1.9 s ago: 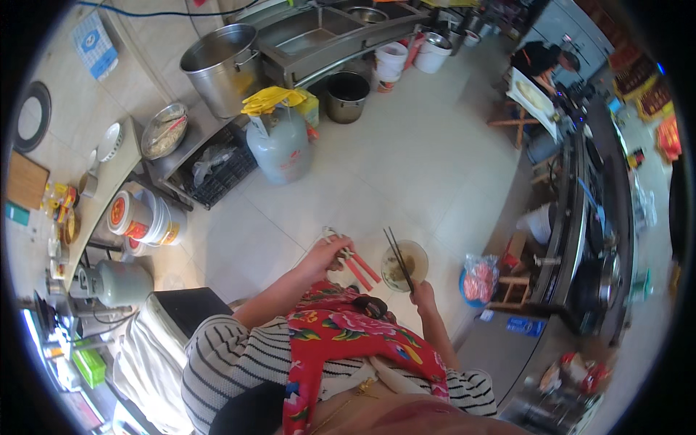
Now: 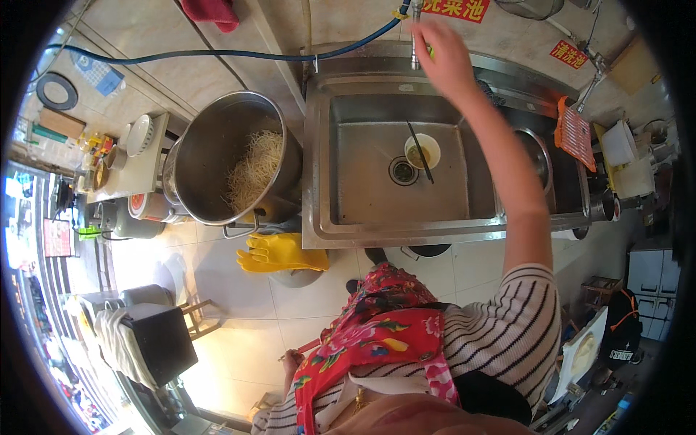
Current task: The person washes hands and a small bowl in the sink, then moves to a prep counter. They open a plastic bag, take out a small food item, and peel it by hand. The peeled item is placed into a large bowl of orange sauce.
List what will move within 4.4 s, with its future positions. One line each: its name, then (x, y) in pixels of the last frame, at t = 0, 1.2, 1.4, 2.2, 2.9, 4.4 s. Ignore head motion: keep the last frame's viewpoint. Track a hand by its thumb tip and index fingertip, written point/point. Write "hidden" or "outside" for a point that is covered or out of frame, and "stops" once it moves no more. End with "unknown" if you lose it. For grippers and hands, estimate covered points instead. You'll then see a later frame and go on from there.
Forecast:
pair of black chopsticks: (420, 152) (420, 152) (420, 152) (420, 152) (438, 138) (422, 142)
metal faucet spout: (416, 35) hidden hidden (426, 68) stops
right hand: (414, 35)/(410, 30) (411, 62)/(420, 67) (416, 65)/(420, 69) (414, 119)/(417, 118) (435, 158)/(441, 152) (434, 162)/(436, 157)

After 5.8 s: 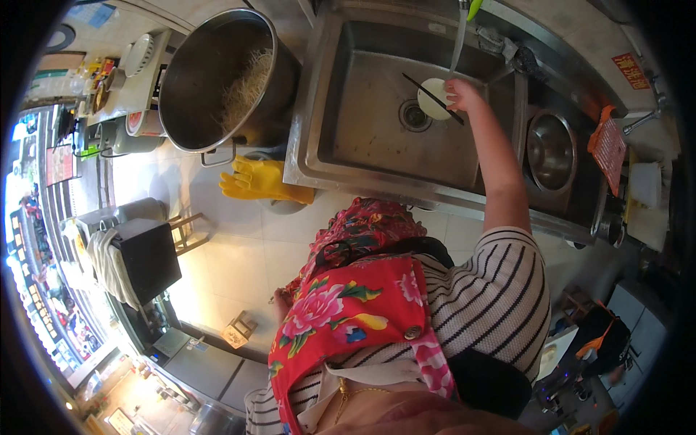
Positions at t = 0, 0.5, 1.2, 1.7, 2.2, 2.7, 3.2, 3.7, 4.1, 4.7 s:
red-handled nutcracker: hidden hidden (314, 294) (314, 324) (278, 335) (224, 338) (195, 352) (165, 357) (154, 367) (153, 374)
left hand: (279, 288)/(283, 295) (281, 284)/(286, 290) (305, 301)/(309, 301) (310, 331)/(311, 331) (279, 341)/(279, 340) (228, 345)/(228, 344) (196, 357)/(196, 356) (166, 361)/(166, 360) (156, 370)/(155, 368) (155, 377)/(154, 376)
right hand: (445, 80)/(444, 84) outside (406, 172)/(405, 156) (239, 314)/(241, 310) (206, 285)/(205, 282) (166, 333)/(167, 332) (129, 336)/(131, 336) (141, 325)/(141, 324) (144, 352)/(144, 352) (147, 365)/(149, 364)

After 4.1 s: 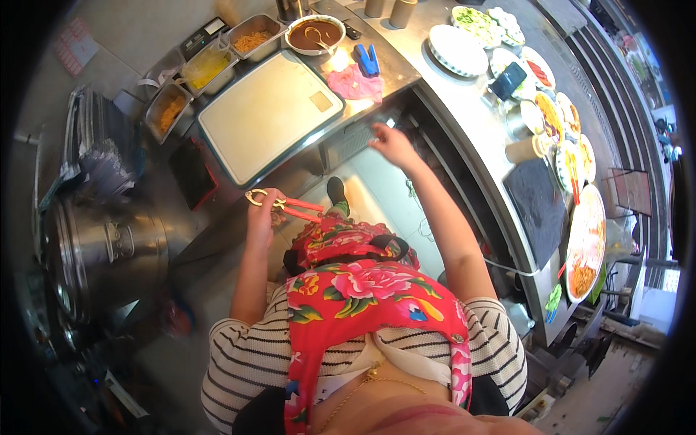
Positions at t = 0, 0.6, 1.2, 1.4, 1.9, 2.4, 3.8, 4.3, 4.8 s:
red-handled nutcracker: (286, 204) (278, 104) (295, 96) (299, 94) (336, 52) (337, 72) (299, 75) (300, 83) (300, 77)
pink cloth: (355, 84) (334, 69) (334, 78) (336, 73) (333, 53) stops
walnut: hidden hidden hidden hidden (305, 66) (300, 69) (282, 67) (282, 75) (285, 75)
walnut: (277, 217) (270, 115) (290, 106) (293, 104) (306, 84) (291, 91) (263, 84) (266, 90) (269, 96)
left hand: (273, 190)/(280, 196) (264, 97)/(271, 101) (281, 86)/(289, 90) (285, 83)/(293, 88) (308, 64)/(315, 58) (289, 67)/(302, 68) (285, 73)/(277, 62) (283, 80)/(278, 71) (286, 82)/(277, 73)
right hand: (370, 143)/(373, 126) (340, 57)/(336, 61) (342, 78)/(339, 74) (345, 78)/(332, 70) (339, 71)/(333, 53) (337, 84)/(329, 83) (316, 82)/(292, 63) (315, 89)/(295, 74) (317, 86)/(296, 60)

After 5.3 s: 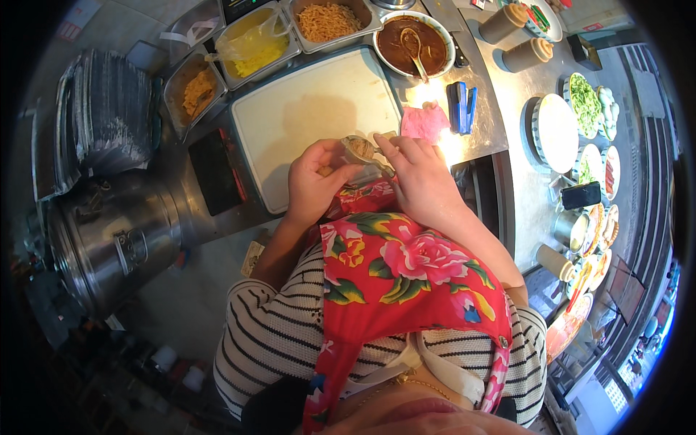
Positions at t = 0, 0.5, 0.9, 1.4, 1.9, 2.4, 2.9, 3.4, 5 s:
red-handled nutcracker: (376, 159) (376, 161) (373, 163) (371, 166) (371, 166) (372, 169) (368, 172) (369, 117) (371, 120)
walnut: (360, 148) (362, 145) (358, 150) (355, 153) (355, 155) (359, 152) (354, 159) (340, 138) (450, 238)
left hand: (355, 168)/(347, 150) (357, 163)/(349, 145) (353, 166)/(346, 149) (350, 168)/(346, 151) (352, 170)/(346, 152) (355, 169)/(344, 151) (352, 175)/(344, 156) (346, 156)/(338, 133) (443, 251)/(452, 232)
right hand: (399, 182)/(385, 138) (392, 183)/(381, 141) (386, 182)/(378, 146) (387, 179)/(377, 149) (384, 181)/(377, 146) (375, 185)/(373, 152) (377, 189)/(373, 157) (376, 135)/(376, 105) (463, 252)/(452, 229)

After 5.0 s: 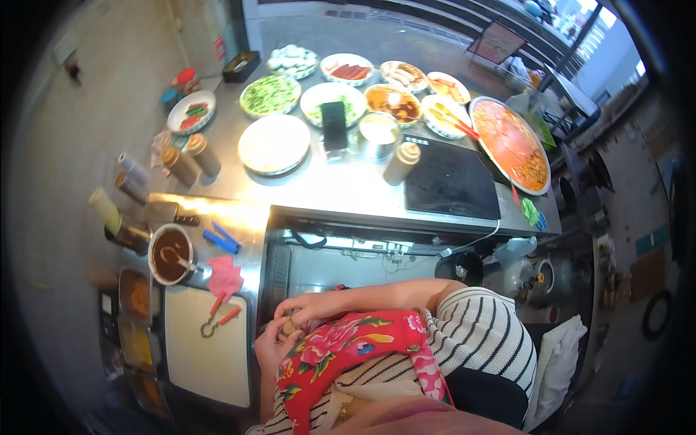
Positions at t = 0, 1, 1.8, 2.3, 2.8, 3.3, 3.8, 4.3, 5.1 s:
walnut: (288, 326) (466, 312) (495, 266) (497, 263) (490, 300) (486, 300) (488, 285) (499, 269) (498, 270)
left hand: (302, 332)/(289, 319) (467, 317)/(462, 307) (494, 257)/(497, 254) (503, 270)/(498, 258) (489, 303)/(490, 293) (485, 298)/(485, 295) (489, 271)/(491, 276) (498, 259)/(498, 262) (499, 275)/(493, 269)
right hand: (298, 323)/(280, 322) (472, 309)/(461, 306) (505, 269)/(497, 259) (503, 268)/(498, 262) (493, 304)/(485, 303) (487, 303)/(485, 304) (494, 289)/(490, 284) (504, 276)/(501, 270) (505, 280)/(507, 270)

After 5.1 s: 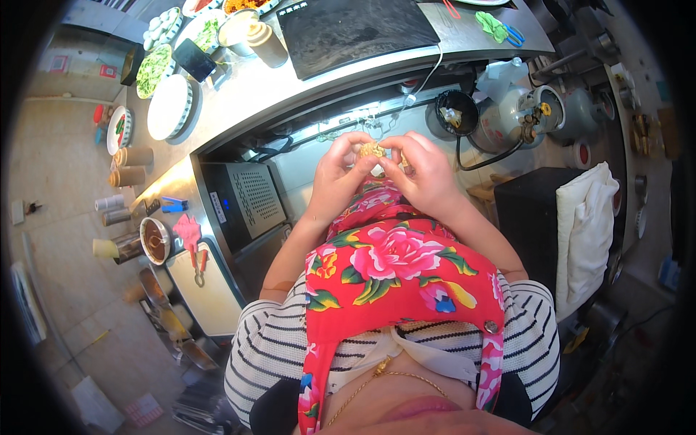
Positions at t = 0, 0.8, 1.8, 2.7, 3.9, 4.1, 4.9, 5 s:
walnut: (371, 151) (380, 155) (379, 186) (384, 183) (378, 189) (373, 184) (382, 191) (388, 182)
left hand: (374, 158)/(371, 148) (374, 162)/(381, 145) (387, 201)/(385, 170) (389, 198)/(389, 169) (385, 196)/(383, 179) (382, 190)/(380, 174) (371, 184)/(387, 175) (373, 180)/(396, 171)
right hand: (385, 165)/(386, 148) (380, 168)/(382, 147) (396, 185)/(378, 181) (393, 185)/(376, 175) (382, 188)/(371, 184) (380, 183)/(368, 181) (373, 204)/(371, 204) (378, 198)/(378, 191)

